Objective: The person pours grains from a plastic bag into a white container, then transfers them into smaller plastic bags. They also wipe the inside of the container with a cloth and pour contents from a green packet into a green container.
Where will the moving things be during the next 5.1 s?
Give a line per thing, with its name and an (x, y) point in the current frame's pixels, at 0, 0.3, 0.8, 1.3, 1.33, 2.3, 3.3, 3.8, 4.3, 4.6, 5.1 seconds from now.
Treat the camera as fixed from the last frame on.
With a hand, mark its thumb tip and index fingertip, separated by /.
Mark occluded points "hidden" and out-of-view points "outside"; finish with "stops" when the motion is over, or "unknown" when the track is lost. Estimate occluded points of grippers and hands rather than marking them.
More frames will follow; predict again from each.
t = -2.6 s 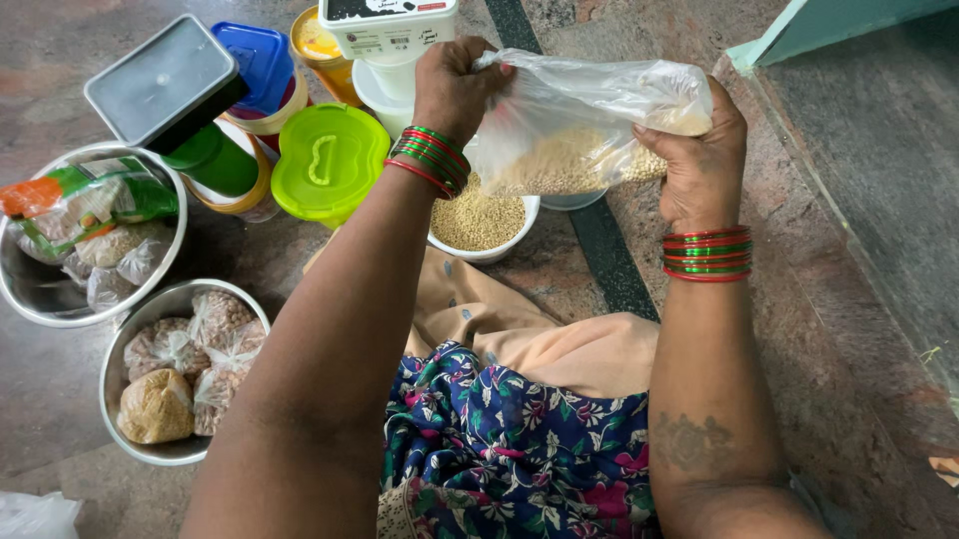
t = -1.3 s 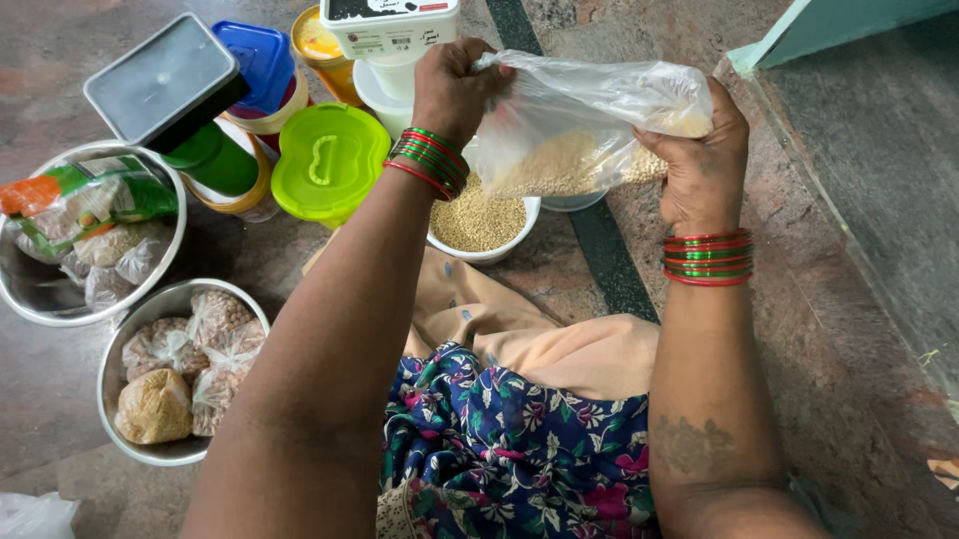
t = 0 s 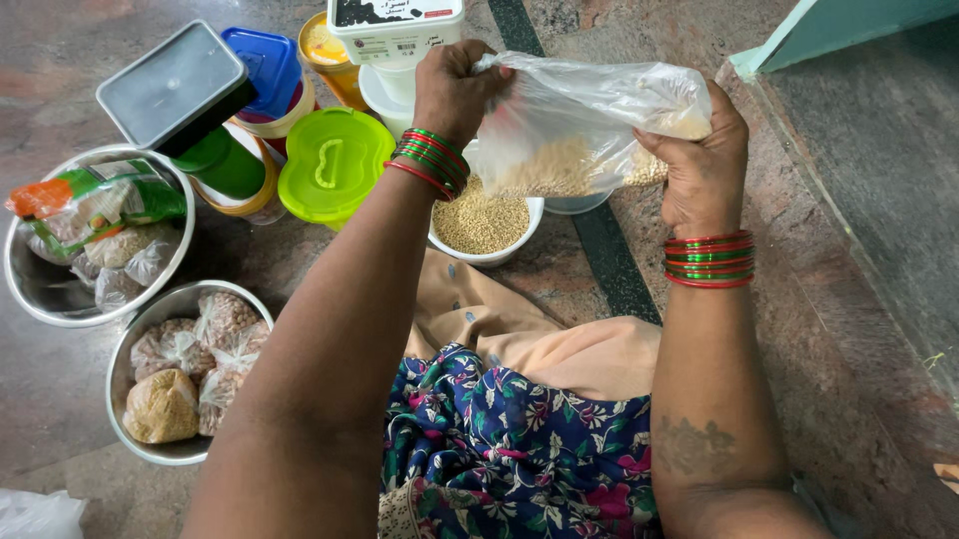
clear plastic grain bag: (578, 127) (578, 126) (575, 126) (575, 127) (574, 127) (570, 114) (565, 109) (573, 131) (575, 142) (563, 158) (535, 179)
left hand: (507, 69)/(497, 78) (506, 68)/(503, 73) (503, 70)/(500, 74) (501, 71)/(497, 74) (501, 71)/(497, 74) (491, 70)/(487, 72) (489, 74)/(485, 80) (499, 92)/(498, 75) (506, 107)/(523, 71) (525, 116)/(547, 75) (511, 124)/(524, 73)
right hand: (638, 131)/(663, 77) (640, 128)/(661, 78) (638, 130)/(660, 75) (639, 126)/(663, 71) (639, 126)/(663, 71) (645, 105)/(673, 40) (631, 99)/(644, 44) (633, 127)/(645, 90) (620, 152)/(629, 122) (632, 196)/(619, 174) (532, 128)/(532, 113)

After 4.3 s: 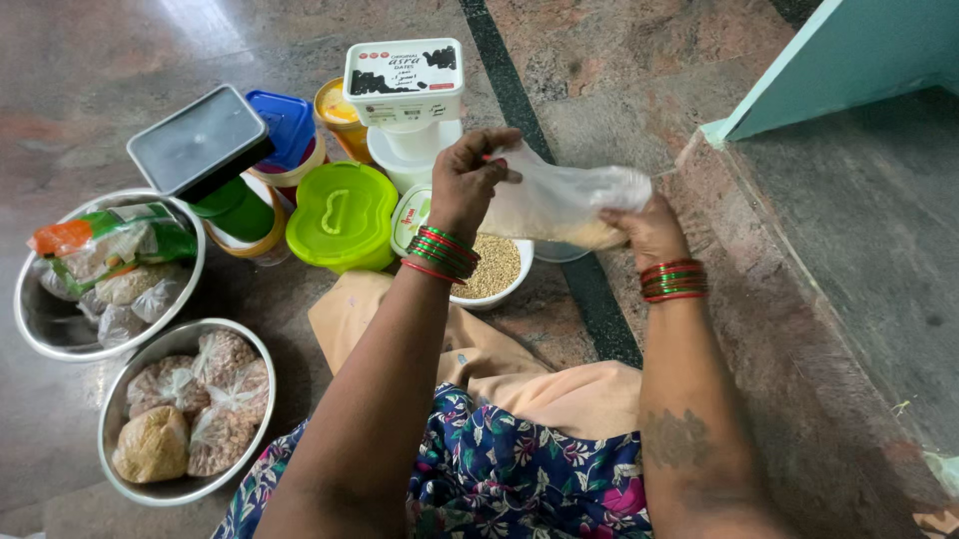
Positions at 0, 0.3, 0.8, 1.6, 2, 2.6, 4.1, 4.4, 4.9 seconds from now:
clear plastic grain bag: (560, 201) (549, 214) (523, 232) (534, 227) (458, 206) (417, 239) (396, 228) (398, 219) (405, 218)
left hand: (500, 169)/(514, 140) (516, 178)/(535, 145) (503, 184)/(516, 143) (501, 286)/(463, 260) (482, 320)/(418, 279) (345, 252)/(339, 257) (306, 186)/(295, 184) (304, 164)/(296, 160) (314, 154)/(303, 147)
right hand: (601, 211)/(608, 185) (613, 250)/(602, 230) (521, 188)/(521, 176) (537, 157)/(536, 156) (484, 114)/(487, 112) (476, 133)/(480, 130) (499, 178)/(505, 182) (503, 179)/(509, 186) (510, 183)/(517, 189)

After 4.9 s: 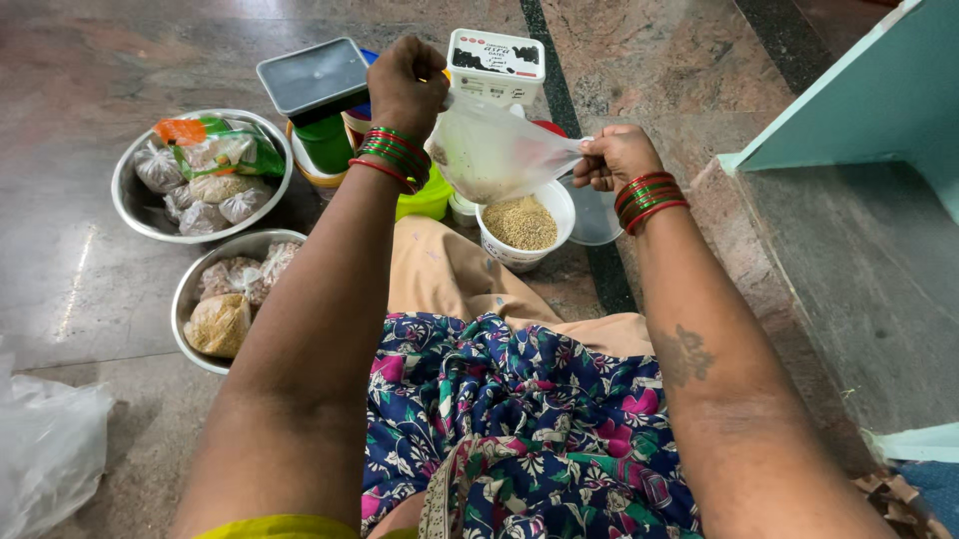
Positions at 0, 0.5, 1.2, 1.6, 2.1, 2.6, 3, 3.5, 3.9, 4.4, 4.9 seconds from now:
clear plastic grain bag: (494, 150) (496, 151) (506, 157) (505, 174) (499, 204) (504, 180) (528, 167) (568, 185) (566, 189) (558, 169) (553, 158)
left hand: (441, 74)/(436, 66) (447, 70)/(444, 61) (466, 106)/(463, 74) (453, 123)/(449, 120) (459, 221)/(451, 205) (447, 166)/(437, 176) (499, 130)/(494, 129) (551, 133)/(546, 112) (544, 162)/(535, 156) (523, 127)/(508, 134) (533, 169)/(509, 136)
right hand: (584, 142)/(589, 148) (585, 145)/(590, 152) (588, 153)/(586, 158) (583, 157)/(587, 165) (571, 156)/(572, 162) (591, 153)/(591, 163) (595, 170)/(594, 180) (606, 142)/(611, 134) (607, 145)/(617, 134) (594, 146)/(607, 143) (590, 144)/(598, 138)

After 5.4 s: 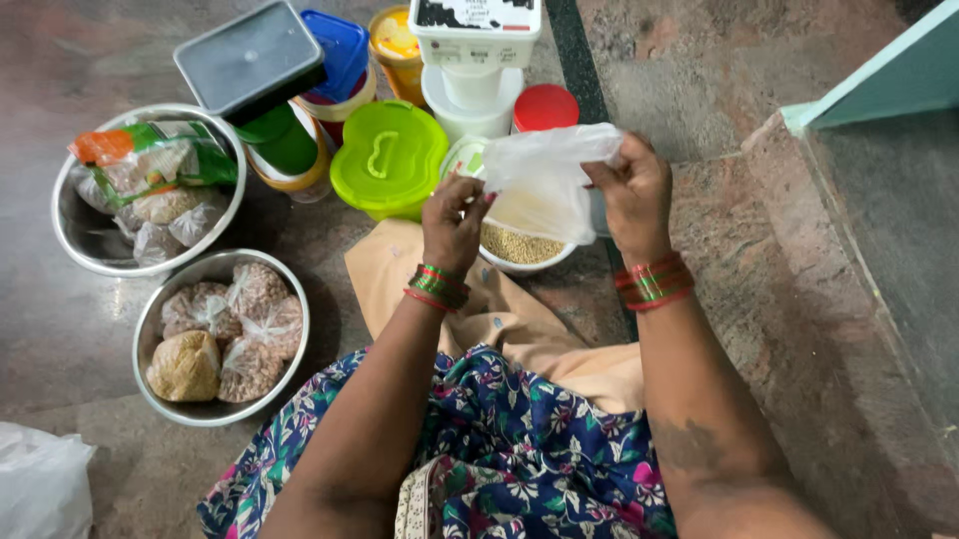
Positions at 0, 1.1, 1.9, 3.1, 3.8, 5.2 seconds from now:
clear plastic grain bag: (542, 180) (195, 241) (21, 530) (85, 482) stops
translucent round lid: (598, 213) (598, 213) (598, 213) (598, 213) (598, 213) (561, 217)
left hand: (490, 195)/(482, 192) (183, 301)/(169, 307) (115, 455)/outside (152, 200)/(163, 210) (493, 253)/(473, 233) (469, 239)/(472, 225)
right hand: (583, 159)/(589, 144) (498, 226)/(497, 201) (282, 369)/(264, 349) (406, 248)/(401, 233) (596, 236)/(596, 220) (583, 262)/(564, 245)

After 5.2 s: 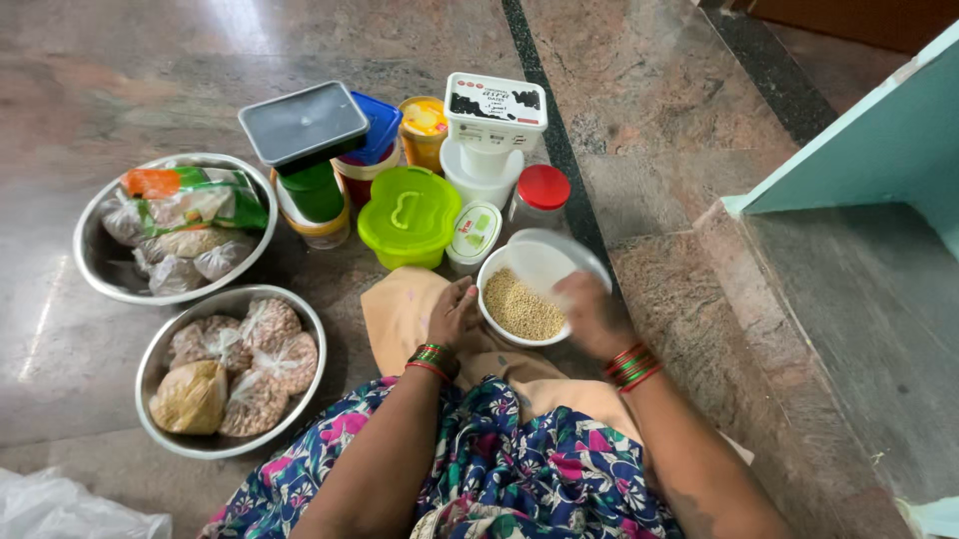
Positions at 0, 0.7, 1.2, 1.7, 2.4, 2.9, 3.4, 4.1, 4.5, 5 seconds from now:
translucent round lid: (557, 269) (525, 291) (530, 283) (542, 297) (524, 273) (511, 275) (509, 273) (524, 282) (528, 274) (526, 294)
grey and blue cloth: hidden hidden hidden hidden (755, 270) (546, 274) (547, 268) (549, 322) (543, 311) (558, 295)
left hand: (471, 288)/(471, 278) (487, 318)/(466, 266) (530, 323)/(530, 278) (510, 355)/(520, 334) (504, 309)/(493, 295) (494, 308)/(490, 274) (500, 297)/(494, 267) (491, 287)/(478, 263) (500, 303)/(488, 298) (504, 283)/(492, 265)
right hand: (575, 309)/(560, 293) (561, 277)/(568, 254) (561, 288)/(560, 271) (727, 478)/(742, 485) (822, 263)/(820, 272) (519, 280)/(513, 247) (524, 265)/(517, 234) (567, 292)/(583, 273) (564, 290)/(584, 283) (556, 271)/(550, 246)

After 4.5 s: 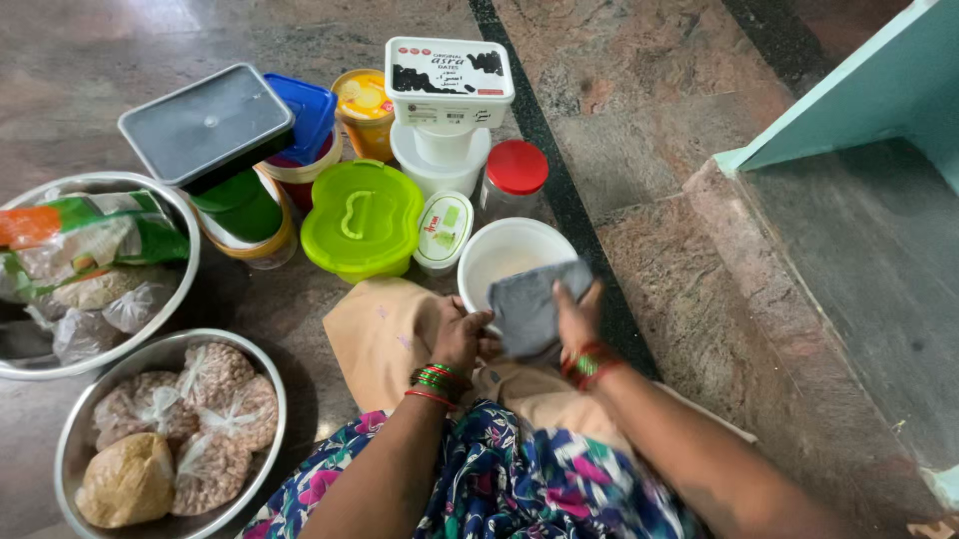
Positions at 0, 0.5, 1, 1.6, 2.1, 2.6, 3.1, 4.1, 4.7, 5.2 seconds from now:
white round tub of grains: (515, 280) (518, 305) (523, 309) (515, 303) (515, 284) (521, 272) (514, 278) (497, 274) (504, 275) (517, 296)
translucent round lid: (515, 274) (518, 301) (529, 300) (515, 297) (512, 276) (519, 263) (515, 274) (498, 268) (505, 269) (518, 292)
grey and blue cloth: (536, 307) (552, 292) (511, 291) (525, 267) (533, 266) (542, 262) (548, 256) (548, 279) (545, 283) (565, 293)
left hand: (487, 311)/(474, 306) (489, 291)/(473, 269) (460, 278)/(471, 269) (476, 284)/(471, 267) (470, 260)/(461, 255) (475, 264)/(462, 225) (530, 285)/(529, 239) (536, 272)/(530, 228) (535, 271)/(526, 220) (564, 313)/(553, 266)
right hand: (557, 283)/(578, 271) (547, 265)/(537, 236) (490, 328)/(472, 289) (494, 283)/(491, 235) (501, 278)/(499, 234) (518, 300)/(504, 256) (550, 239)/(553, 227) (547, 267)/(547, 250) (555, 265)/(547, 251) (558, 259)/(544, 266)

